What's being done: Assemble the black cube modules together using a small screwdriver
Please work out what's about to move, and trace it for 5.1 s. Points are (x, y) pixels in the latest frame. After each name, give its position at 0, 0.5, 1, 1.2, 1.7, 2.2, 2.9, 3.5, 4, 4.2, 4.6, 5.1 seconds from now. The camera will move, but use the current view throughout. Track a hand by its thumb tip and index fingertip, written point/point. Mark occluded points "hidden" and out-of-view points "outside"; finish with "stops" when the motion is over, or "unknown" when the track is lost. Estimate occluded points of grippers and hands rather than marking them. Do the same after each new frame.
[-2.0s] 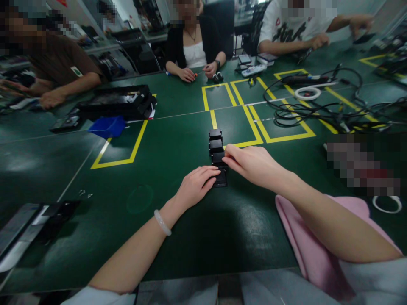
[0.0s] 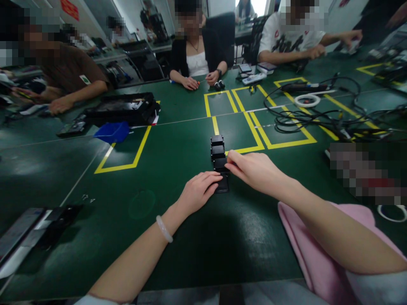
left hand: (217, 186)/(224, 179) (217, 186)/(223, 179) (218, 186)/(224, 179) (221, 185)/(223, 178) (232, 181)/(225, 175) (228, 177)/(225, 176) (229, 175)/(225, 172) (227, 177)/(225, 174) (227, 183)/(225, 177) (227, 191)/(220, 177) (221, 179)/(221, 174) (222, 172)/(224, 172)
right hand: (228, 166)/(230, 164) (231, 165)/(230, 163) (231, 165)/(230, 163) (229, 166)/(230, 164) (229, 165)/(231, 164) (229, 166)/(231, 164) (229, 164)/(230, 163) (231, 163)/(231, 161) (232, 162)/(235, 162) (235, 158)/(236, 157) (229, 162)/(230, 160) (231, 160)/(232, 158)

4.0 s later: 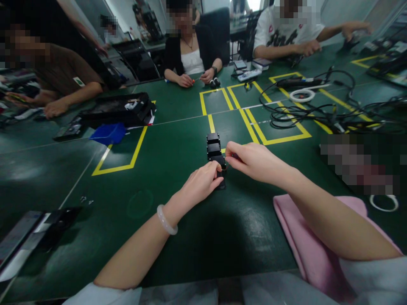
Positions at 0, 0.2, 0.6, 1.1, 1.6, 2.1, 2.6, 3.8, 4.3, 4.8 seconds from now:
black module housing: (219, 179) (217, 178) (218, 188) stops
left hand: (223, 180)/(221, 174) (224, 188)/(217, 174) (217, 176)/(218, 171) (218, 169)/(220, 170) (222, 171)/(221, 171) (217, 173)/(217, 171) (210, 173)/(213, 171) (127, 196)/(125, 192) unknown

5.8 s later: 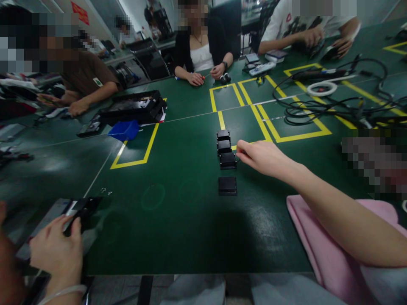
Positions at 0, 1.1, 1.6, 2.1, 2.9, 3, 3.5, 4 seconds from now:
small screwdriver: (237, 151) (225, 149) (216, 148) (216, 146) (216, 148) (216, 150) (226, 151) (244, 131)
black module housing: (228, 185) (224, 178) (220, 173) (220, 170) (216, 172) (215, 171) (216, 167) (229, 142)
left hand: (81, 219)/(76, 213) (225, 186)/(225, 175) (221, 181)/(215, 166) (219, 180)/(207, 161) (216, 178)/(209, 155) (217, 179)/(206, 153) (216, 183)/(201, 159) (231, 194)/(232, 179)
right hand: (237, 154)/(240, 153) (231, 177)/(225, 162) (228, 179)/(218, 166) (225, 178)/(215, 164) (222, 182)/(213, 164) (222, 182)/(213, 165) (225, 176)/(219, 157) (234, 153)/(235, 134)

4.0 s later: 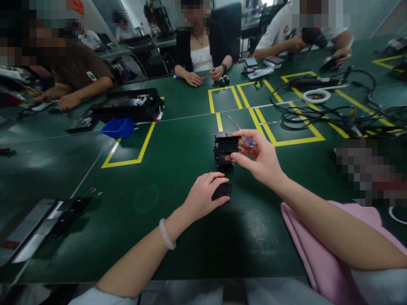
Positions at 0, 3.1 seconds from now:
small screwdriver: (244, 135) (220, 150)
black module housing: (228, 145) (217, 172)
right hand: (232, 157)/(234, 137) (226, 182)/(214, 164)

